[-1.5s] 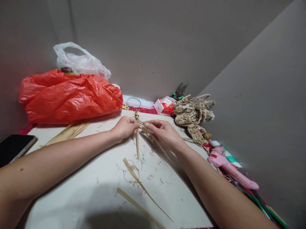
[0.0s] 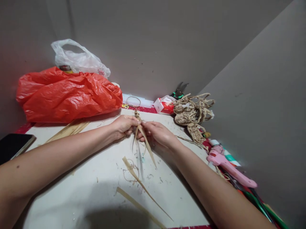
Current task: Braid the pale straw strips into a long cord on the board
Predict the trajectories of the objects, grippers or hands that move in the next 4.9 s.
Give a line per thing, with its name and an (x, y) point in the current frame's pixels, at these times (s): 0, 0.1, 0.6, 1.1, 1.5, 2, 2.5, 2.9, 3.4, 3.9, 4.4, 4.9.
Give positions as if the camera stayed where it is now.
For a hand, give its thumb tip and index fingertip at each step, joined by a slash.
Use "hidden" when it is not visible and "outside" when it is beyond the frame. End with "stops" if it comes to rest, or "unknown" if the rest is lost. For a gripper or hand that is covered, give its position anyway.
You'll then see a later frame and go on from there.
left hand: (141, 124)/(140, 124) (141, 125)/(139, 123) (142, 127)/(141, 125) (141, 132)/(136, 134) (148, 147)/(147, 148) (144, 128)/(142, 134) (141, 128)/(141, 134) (141, 129)/(139, 133) (143, 130)/(139, 134) (145, 127)/(141, 131) (141, 131)/(139, 136) (145, 153)/(145, 156)
right hand: (141, 121)/(142, 130) (139, 124)/(143, 131) (141, 125)/(148, 132) (140, 130)/(142, 133) (140, 130)/(143, 134) (143, 127)/(145, 132) (143, 130)/(145, 137) (146, 130)/(148, 138) (138, 140)/(139, 150) (142, 125)/(144, 137) (142, 130)/(148, 135) (142, 132)/(143, 136)

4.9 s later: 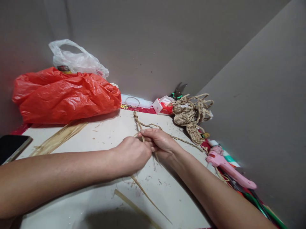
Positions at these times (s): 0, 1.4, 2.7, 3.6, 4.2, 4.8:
left hand: (144, 154)/(144, 157) (141, 133)/(138, 136) (143, 132)/(140, 133) (143, 134)/(137, 136) unknown
right hand: (140, 133)/(142, 137) (143, 134)/(147, 141) (137, 177)/(141, 181) (139, 131)/(147, 140) (140, 134)/(151, 139) (142, 132)/(143, 136)

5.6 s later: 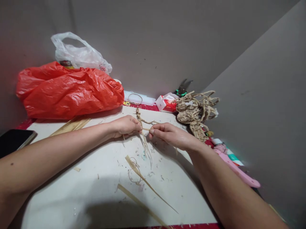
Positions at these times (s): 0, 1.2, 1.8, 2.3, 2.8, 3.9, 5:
tapered pale straw strip: (148, 184) (164, 135) (166, 145) (157, 148) (165, 151) hidden hidden
right hand: (149, 132)/(150, 140) (152, 128)/(156, 128) (145, 134)/(149, 137) (147, 135)/(151, 138) (149, 138)/(156, 139) (145, 134)/(147, 140) (143, 133)/(141, 139)

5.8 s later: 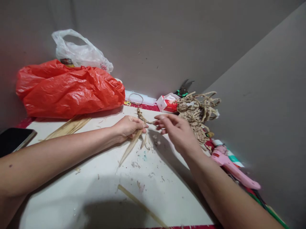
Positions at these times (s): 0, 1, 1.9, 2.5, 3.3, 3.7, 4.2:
left hand: (148, 126)/(145, 129) (143, 131)/(146, 133) (153, 148)/(150, 150) (147, 131)/(148, 136) (146, 132)/(144, 138) stops
right hand: (156, 118)/(155, 125) (144, 130)/(152, 137) (145, 133)/(149, 138) (146, 130)/(149, 135) (145, 134)/(147, 141) (146, 135)/(148, 142) (147, 134)/(151, 139)

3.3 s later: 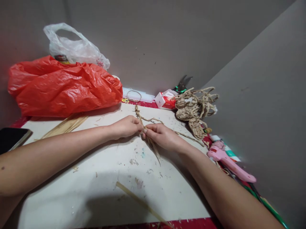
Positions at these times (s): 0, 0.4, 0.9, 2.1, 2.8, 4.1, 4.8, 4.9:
flat pale straw strip: (141, 202) (141, 202) (141, 202) (142, 205) (145, 144) hidden hidden hidden
right hand: (143, 132)/(144, 139) (144, 133)/(146, 140) (145, 131)/(148, 137) (133, 194)/(145, 197) (143, 129)/(150, 133) (148, 122)/(149, 125) (142, 132)/(148, 139) (143, 130)/(151, 136)

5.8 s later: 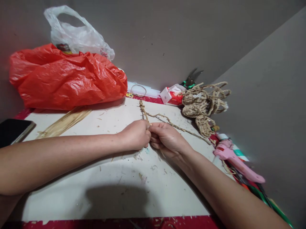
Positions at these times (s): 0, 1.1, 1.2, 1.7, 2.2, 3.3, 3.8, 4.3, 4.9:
left hand: (148, 137)/(152, 137) (150, 126)/(147, 134) (150, 127)/(147, 133) (149, 127)/(144, 130) (149, 126)/(143, 128) (149, 128)/(145, 132) (147, 131)/(143, 134) unknown
right hand: (146, 128)/(155, 134) (146, 129)/(146, 135) (146, 129)/(147, 135) (148, 127)/(153, 133) (146, 131)/(148, 142) (147, 124)/(154, 134) (146, 126)/(155, 134) (148, 126)/(150, 131) (149, 123)/(151, 127)

